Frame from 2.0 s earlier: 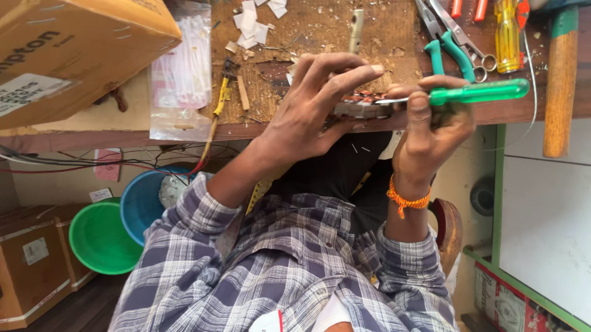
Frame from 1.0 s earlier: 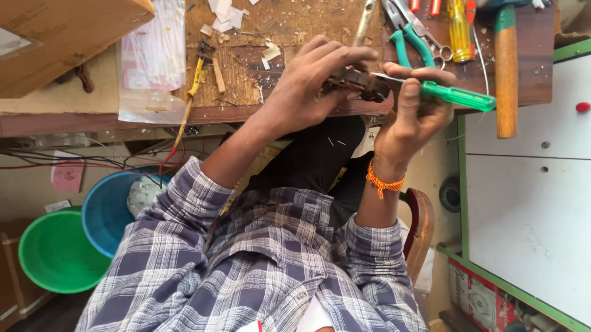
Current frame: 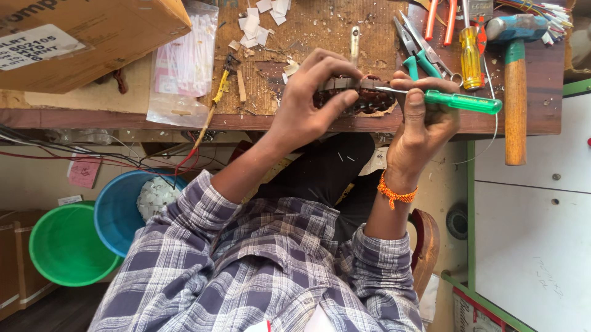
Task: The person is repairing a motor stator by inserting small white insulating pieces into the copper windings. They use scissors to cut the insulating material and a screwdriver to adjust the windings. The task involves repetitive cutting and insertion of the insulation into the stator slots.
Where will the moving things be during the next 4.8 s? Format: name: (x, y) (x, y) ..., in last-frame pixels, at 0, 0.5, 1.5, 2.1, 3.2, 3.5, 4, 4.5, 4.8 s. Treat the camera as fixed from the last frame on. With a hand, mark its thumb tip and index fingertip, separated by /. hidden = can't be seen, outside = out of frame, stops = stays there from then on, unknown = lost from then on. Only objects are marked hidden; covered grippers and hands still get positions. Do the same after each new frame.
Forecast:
round motor stator with copper windings: (356, 94) (358, 92) (342, 90) (346, 97) (356, 96) (362, 106) stops
small green-handled screwdriver: (441, 99) (442, 99) (459, 119) (389, 222) (388, 206) (415, 159) (380, 119) stops
left hand: (349, 95)/(352, 80) (365, 114)/(379, 96) (343, 120)/(345, 74) (337, 118)/(348, 77) (357, 123)/(378, 69) (355, 124)/(367, 96) (362, 131)/(369, 97) stops
right hand: (415, 89)/(422, 83) (419, 87)/(424, 81) (446, 117)/(443, 103) (373, 216)/(391, 200) (395, 197)/(387, 192) (408, 156)/(410, 151) (381, 122)/(391, 114) stops

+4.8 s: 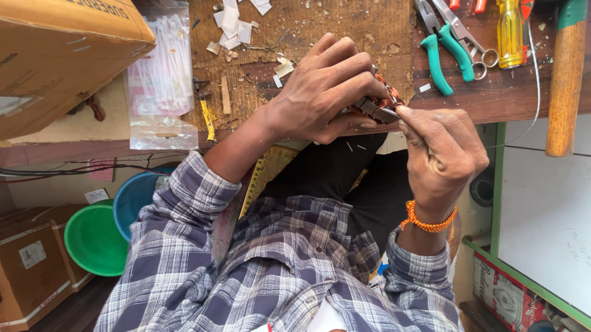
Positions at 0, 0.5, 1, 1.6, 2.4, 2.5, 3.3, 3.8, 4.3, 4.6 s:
round motor stator with copper windings: (374, 101) (376, 103) (378, 107) (378, 104) (374, 102) (375, 103) (380, 111) (380, 110) (377, 105) (373, 108)
small green-handled screwdriver: (392, 113) (390, 113) (388, 114) (386, 113) (374, 112) (375, 113) (385, 119) (377, 112) (413, 121) (418, 122)
left hand: (369, 128)/(381, 92) (375, 133)/(385, 95) (377, 136)/(389, 97) (380, 138)/(389, 98) (381, 134)/(386, 94) (380, 135)/(387, 97) (380, 141)/(394, 103) (378, 140)/(391, 101) (377, 139)/(403, 77) (378, 141)/(404, 75)
right hand: (396, 117)/(405, 110) (398, 116)/(408, 108) (403, 116)/(409, 109) (407, 122)/(409, 107) (407, 118)/(402, 103) (408, 121)/(405, 108) (406, 127)/(418, 119) (407, 120)/(413, 112) (403, 114)/(412, 100) (392, 111)/(402, 100)

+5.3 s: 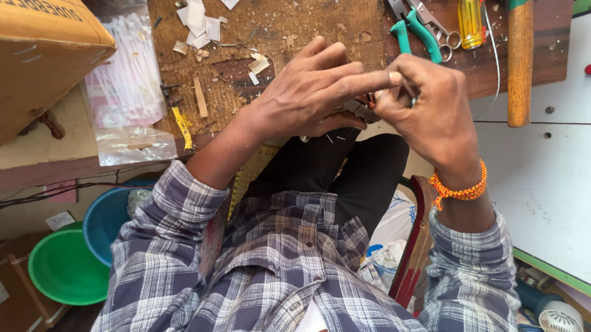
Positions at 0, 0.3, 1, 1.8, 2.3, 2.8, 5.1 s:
round motor stator with copper windings: (356, 104) (351, 94) (369, 48) (335, 51) (335, 79) (341, 78) (329, 57)
small green-handled screwdriver: (410, 93) (459, 80) (416, 56) (374, 32) stops
steel scissors: (429, 20) (429, 20) (429, 20) (429, 20) (429, 20) (429, 20) (418, 13)
left hand: (359, 133)/(386, 71) (355, 132)/(375, 52) outside (334, 51)/outside (334, 84)/(326, 19) (336, 89)/(348, 35) unknown
right hand: (383, 85)/(392, 81) (429, 63)/(430, 61) (339, 70)/(367, 60) (378, 28)/(375, 2) (376, 41)/(380, 17) (351, 82)/(354, 66) (425, 44)/(438, 36)

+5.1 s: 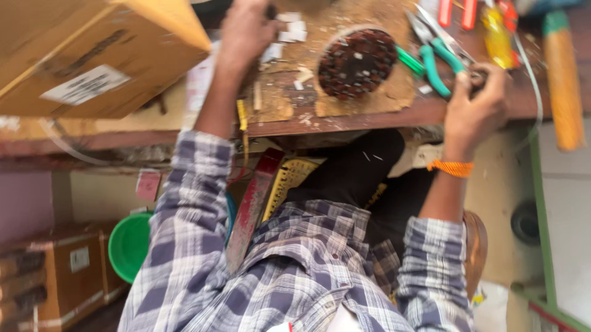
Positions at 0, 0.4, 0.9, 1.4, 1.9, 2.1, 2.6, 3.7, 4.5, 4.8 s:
steel scissors: (452, 46) (463, 65) (461, 90) (469, 143) (444, 167) (446, 170) (449, 191) (381, 227) (390, 227) (455, 226)
small white insulation piece: hidden (270, 15) (258, 6) (300, 35) (322, 67) (361, 125) (400, 177) (390, 187) (385, 169) (364, 191)
right hand: (463, 75)/(476, 67) (482, 92)/(485, 81) (466, 130)/(484, 112) (446, 155)/(456, 142) (413, 186)/(421, 173) (408, 187)/(416, 179) (406, 207)/(415, 194) (358, 274)/(348, 247) (366, 265)/(355, 250) (394, 237)/(397, 207)

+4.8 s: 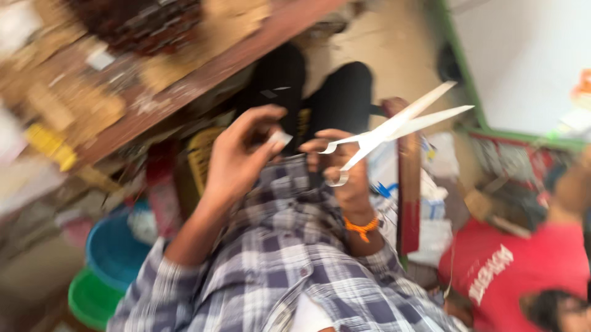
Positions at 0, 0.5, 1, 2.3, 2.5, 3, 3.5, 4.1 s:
steel scissors: (380, 136) (326, 142) (302, 142) (316, 135) (305, 149) (309, 152) (308, 149) (303, 144)
small white insulation piece: (281, 139) (278, 162) hidden (292, 103) (290, 112) (293, 117) (292, 117) (283, 113)
left hand: (279, 143)/(281, 120) (279, 163)/(281, 159) (270, 153)/(272, 151) (287, 99)/(289, 88) (286, 104)/(287, 101) (289, 109)/(291, 109) (288, 109)/(290, 110) (281, 103)/(282, 105)
right hand: (329, 175)/(322, 136) (289, 167)/(291, 154) (277, 153)/(286, 143) (308, 181)/(298, 150) (306, 201)/(286, 166) (304, 207)/(288, 171) (303, 207)/(287, 168) (302, 195)/(292, 173)

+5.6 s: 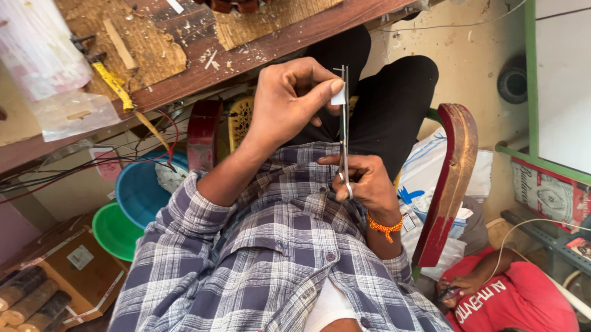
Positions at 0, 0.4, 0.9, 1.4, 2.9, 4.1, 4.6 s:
steel scissors: (345, 138) (417, 123) (374, 137) (351, 149) outside outside outside
small white insulation piece: (338, 94) (338, 76) (350, 95) (346, 100) (338, 118) (340, 77) (343, 69)
left hand: (337, 83)/(337, 85) (328, 69)/(328, 66) (339, 92)/(346, 81) (339, 94)/(342, 93) (332, 116)/(335, 112) (332, 83)/(334, 79) (338, 70)/(340, 67)
right hand: (336, 198)/(325, 164) (378, 163)/(365, 145) (336, 181)/(343, 134) (331, 201)/(331, 174) (478, 10)/outside (341, 86)/(342, 75) (347, 77)/(353, 65)

